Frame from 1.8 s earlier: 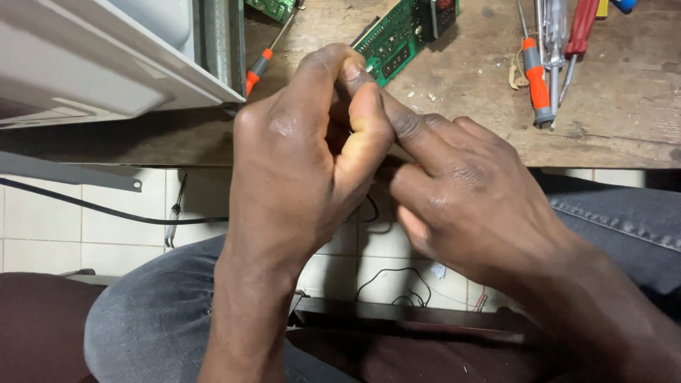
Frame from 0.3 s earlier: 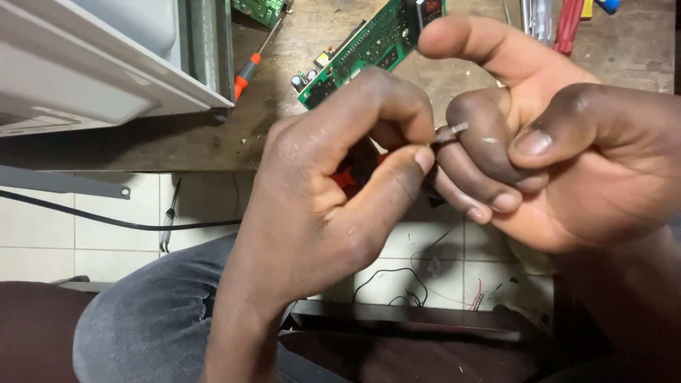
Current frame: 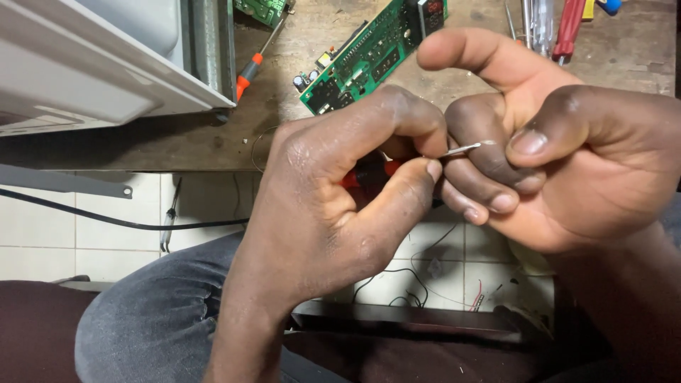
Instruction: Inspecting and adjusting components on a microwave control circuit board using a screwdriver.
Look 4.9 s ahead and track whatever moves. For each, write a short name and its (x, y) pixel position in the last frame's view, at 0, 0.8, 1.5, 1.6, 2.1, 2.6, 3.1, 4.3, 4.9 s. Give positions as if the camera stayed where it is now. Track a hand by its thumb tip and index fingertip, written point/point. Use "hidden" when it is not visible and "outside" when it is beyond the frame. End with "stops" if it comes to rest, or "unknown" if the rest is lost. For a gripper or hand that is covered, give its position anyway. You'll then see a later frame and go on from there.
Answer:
orange and grey precision screwdriver: (383, 169) (383, 165) (390, 166) (390, 166) (393, 163) (394, 162) (393, 161) (387, 164) (382, 184)
left hand: (419, 161)/(427, 167) (413, 157)/(438, 155) (437, 151)/(455, 144) (441, 148)/(452, 143) (443, 148)/(452, 149) (442, 146)/(460, 142) (442, 147)/(448, 138) (476, 153)/(452, 133) (471, 169)/(460, 140)
right hand: (532, 151)/(429, 57) (515, 157)/(415, 78) (512, 155)/(411, 90) (509, 155)/(413, 89) (507, 155)/(415, 88) (511, 151)/(417, 88) (524, 145)/(424, 75) (546, 146)/(467, 93) (546, 163)/(489, 103)

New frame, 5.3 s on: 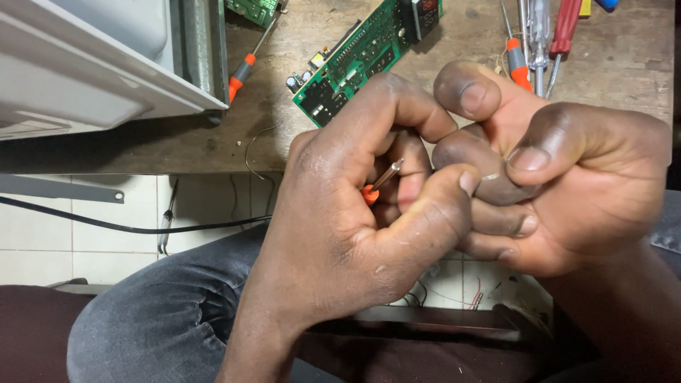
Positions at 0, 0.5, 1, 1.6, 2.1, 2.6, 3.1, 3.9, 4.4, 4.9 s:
orange and grey precision screwdriver: (369, 195) (373, 189) (307, 145) (449, 91) (425, 93) (477, 63) (455, 73) (435, 81) (431, 86) (442, 100)
green and white control circuit board: (365, 61) (365, 61) (365, 61) (365, 61) (370, 57) (351, 47) (359, 94) (359, 92) (353, 98) (359, 94)
left hand: (460, 177)/(447, 154) (493, 170)/(437, 152) (290, 77)/(357, 54) (309, 99)/(274, 58) (319, 119)/(315, 61) (315, 80)/(311, 62) (297, 78)/(298, 69) (297, 74)/(305, 68) (306, 66)/(316, 76) (302, 57)/(320, 47)
right hand: (537, 166)/(485, 111) (528, 168)/(471, 113) (372, 159)/(383, 136) (411, 78)/(464, 78) (397, 95)/(400, 89) (458, 57)/(457, 70) (425, 69)/(441, 74) (419, 72)/(422, 77) (409, 84)/(412, 88) (449, 52)/(423, 85)

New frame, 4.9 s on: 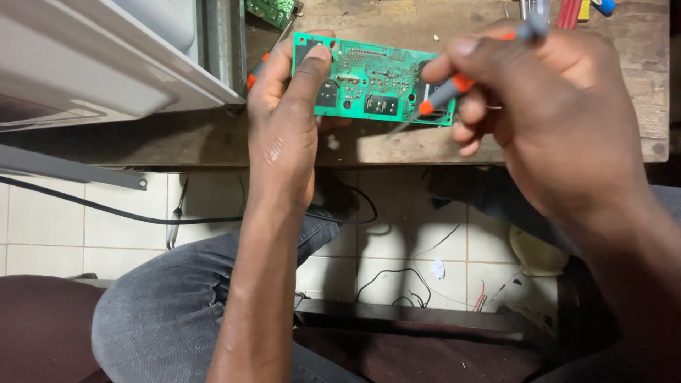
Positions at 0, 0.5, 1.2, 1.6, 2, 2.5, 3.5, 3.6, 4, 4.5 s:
orange and grey precision screwdriver: (449, 90) (514, 183) (435, 93) (428, 95) (427, 99) (428, 101) (487, 88) (489, 82) (481, 56) (478, 54)
green and white control circuit board: (375, 81) (373, 80) (350, 91) (346, 88) (347, 87) (346, 85) (318, 61) (331, 57) (352, 84) (367, 82)
left hand: (320, 51)/(336, 43) (328, 52)/(332, 64) (321, 58)/(306, 32) (315, 54)/(289, 26) (318, 55)/(294, 33) (327, 62)/(292, 31) (300, 69)/(251, 8) (327, 77)/(303, 26) (275, 105)/(285, 10) (336, 107)/(344, 60)
right hand: (456, 45)/(432, 76) (513, 122)/(419, 135) (445, 66)/(415, 85) (434, 74)/(416, 91) (410, 91)/(415, 99) (413, 92)/(415, 99) (481, 16)/(492, 72) (489, 10)/(493, 62) (466, 29)/(483, 48) (463, 34)/(479, 42)

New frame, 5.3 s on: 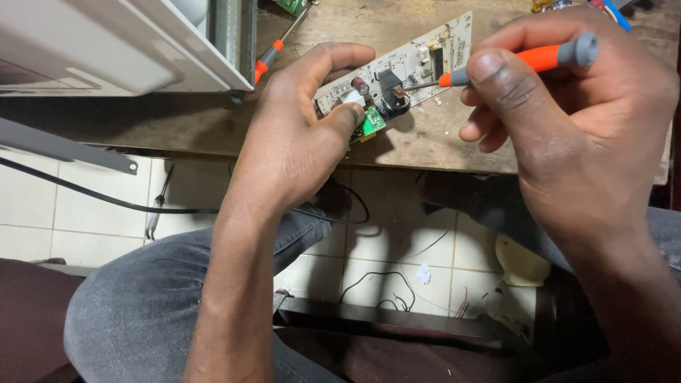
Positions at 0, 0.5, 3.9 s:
green and white control circuit board: (394, 77) (400, 77) (440, 69)
left hand: (345, 110)/(373, 56) (351, 107)/(379, 56) (370, 116)/(407, 71)

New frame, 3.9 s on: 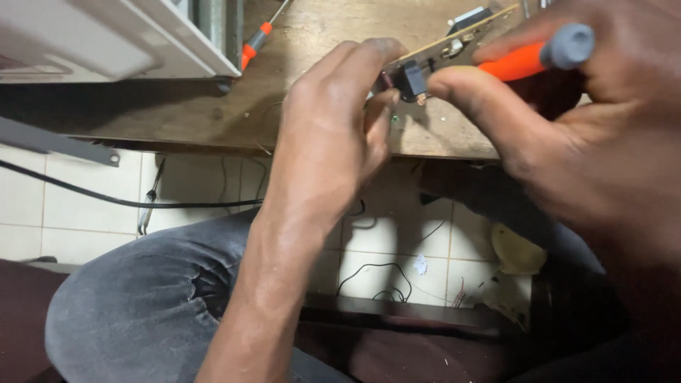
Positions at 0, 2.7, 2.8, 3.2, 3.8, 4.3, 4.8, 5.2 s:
orange and grey precision screwdriver: hidden hidden (455, 112) (436, 120) (418, 140) (392, 165) (424, 133) (422, 125)
green and white control circuit board: (438, 55) (402, 51) (401, 52) (399, 55) (405, 59) stops
left hand: (365, 107)/(404, 58) (312, 79)/(342, 32) (310, 80)/(342, 34) (314, 85)/(342, 52) (323, 88)/(351, 58) (323, 90)/(346, 60) (324, 85)/(345, 57) (327, 82)/(342, 60)

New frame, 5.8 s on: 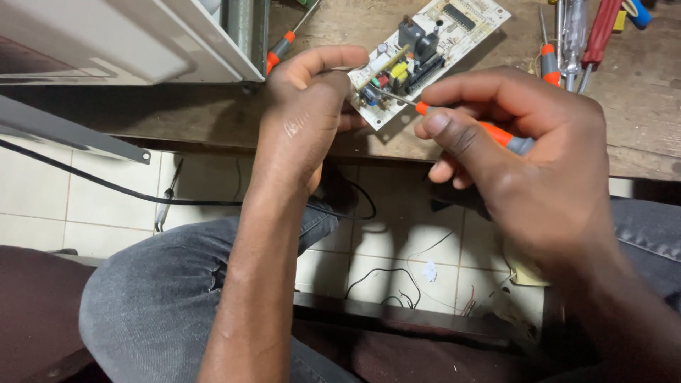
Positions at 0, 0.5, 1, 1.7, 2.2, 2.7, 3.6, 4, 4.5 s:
orange and grey precision screwdriver: (443, 116) (425, 122) (437, 122) (421, 123) (413, 125) (428, 125) (451, 126) (469, 109) (488, 93)
green and white control circuit board: (426, 55) (427, 52) (429, 54) (433, 52) (431, 47) (432, 49) (427, 50) (425, 53) (444, 105)
left hand: (343, 84)/(370, 59) (358, 63)/(372, 56) (366, 69)/(372, 58) (360, 80)/(374, 59) (362, 76)/(383, 58) (368, 72)/(388, 58) (371, 77)/(391, 59) (366, 72)/(386, 59) (400, 97)/(430, 90)
right hand: (424, 121)/(423, 101) (417, 131)/(414, 105) (420, 129)/(418, 105) (409, 137)/(404, 96) (421, 126)/(396, 100) (413, 130)/(402, 103) (442, 126)/(429, 110) (461, 114)/(444, 85) (439, 102)/(444, 69)

